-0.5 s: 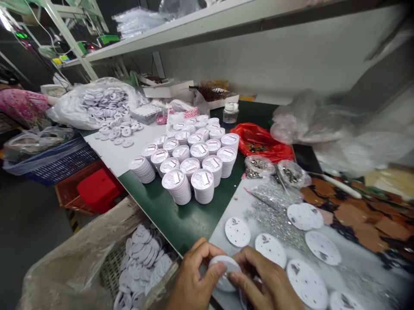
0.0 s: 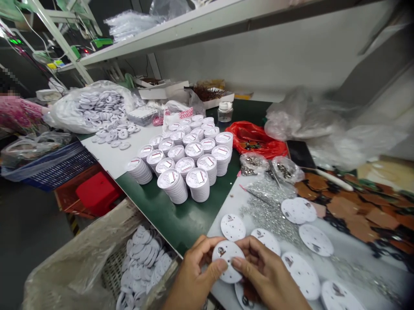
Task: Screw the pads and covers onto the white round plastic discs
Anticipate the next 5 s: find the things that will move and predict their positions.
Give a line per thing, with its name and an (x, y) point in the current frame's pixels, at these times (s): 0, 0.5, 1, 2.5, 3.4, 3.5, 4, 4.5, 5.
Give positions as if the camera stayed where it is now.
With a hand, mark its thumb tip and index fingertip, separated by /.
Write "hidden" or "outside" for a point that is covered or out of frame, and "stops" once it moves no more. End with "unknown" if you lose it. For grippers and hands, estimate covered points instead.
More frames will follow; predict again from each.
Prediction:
white perforated round cover: (228, 261) (228, 266) (226, 256) (225, 257) (224, 249) (224, 249) (224, 249) (224, 249) hidden
white perforated round cover: (303, 210) (303, 210) (303, 210) (310, 218) (263, 296) (255, 292) (250, 291) (246, 292) (253, 278)
white disc with brown pad: (246, 295) (246, 295) (246, 295) (246, 295) (246, 295) (246, 295) (249, 293) (252, 290) (255, 287)
left hand: (226, 258)/(228, 245) (227, 263)/(228, 260) (223, 246)/(224, 243) (222, 253)/(221, 236) (236, 301)/(245, 248) (236, 298)/(247, 249) (235, 298)/(246, 249) (251, 286)/(250, 268) (252, 268)/(251, 271)
right hand: (231, 252)/(231, 256) (231, 251)/(231, 263) (229, 251)/(230, 252) (288, 219)/(296, 207) (273, 307)/(261, 282) (262, 308)/(253, 281) (253, 301)/(244, 280) (270, 303)/(246, 271) (256, 287)/(248, 271)

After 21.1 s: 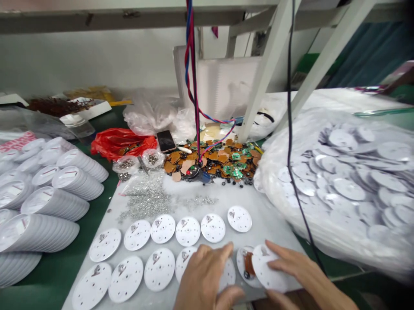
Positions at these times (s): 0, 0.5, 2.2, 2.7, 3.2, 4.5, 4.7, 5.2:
electric screwdriver: (193, 172) (193, 172) (193, 172) (193, 172) (205, 163) (234, 170) (236, 170) (238, 176)
white perforated round cover: hidden (253, 267) (253, 258) (248, 249) stops
white covered plastic disc: (239, 219) (239, 219) (244, 221) (239, 231) stops
left hand: (238, 287)/(235, 254) (232, 271)/(239, 231) (245, 230)/(247, 211) (224, 240)/(231, 224) (210, 213)/(216, 202) (218, 207)/(224, 200) (224, 204)/(223, 207) (227, 214)/(222, 215)

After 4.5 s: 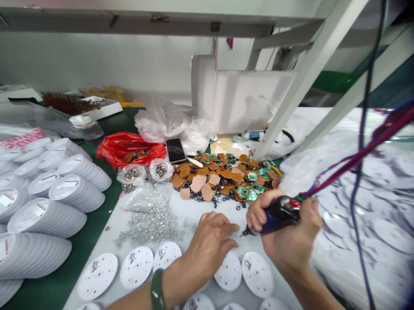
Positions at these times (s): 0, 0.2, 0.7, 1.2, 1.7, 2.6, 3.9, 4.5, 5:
electric screwdriver: (275, 216) (278, 216) (290, 235) (334, 266) (314, 257) (272, 223) (337, 260) (343, 277) (296, 268)
left hand: (233, 240)/(241, 232) (241, 237)/(241, 241) (245, 251)/(238, 249) (268, 288)/(263, 273) (268, 300)/(265, 281) (236, 260)/(240, 263) (249, 263)/(252, 270) (254, 286)/(250, 281) unknown
right hand: (313, 193)/(269, 210) (317, 193)/(271, 210) (319, 206)/(273, 230) (373, 239)/(310, 262) (339, 234)/(293, 255) (294, 203)/(263, 221) (395, 227)/(328, 258) (409, 243)/(335, 283) (324, 244)/(278, 273)

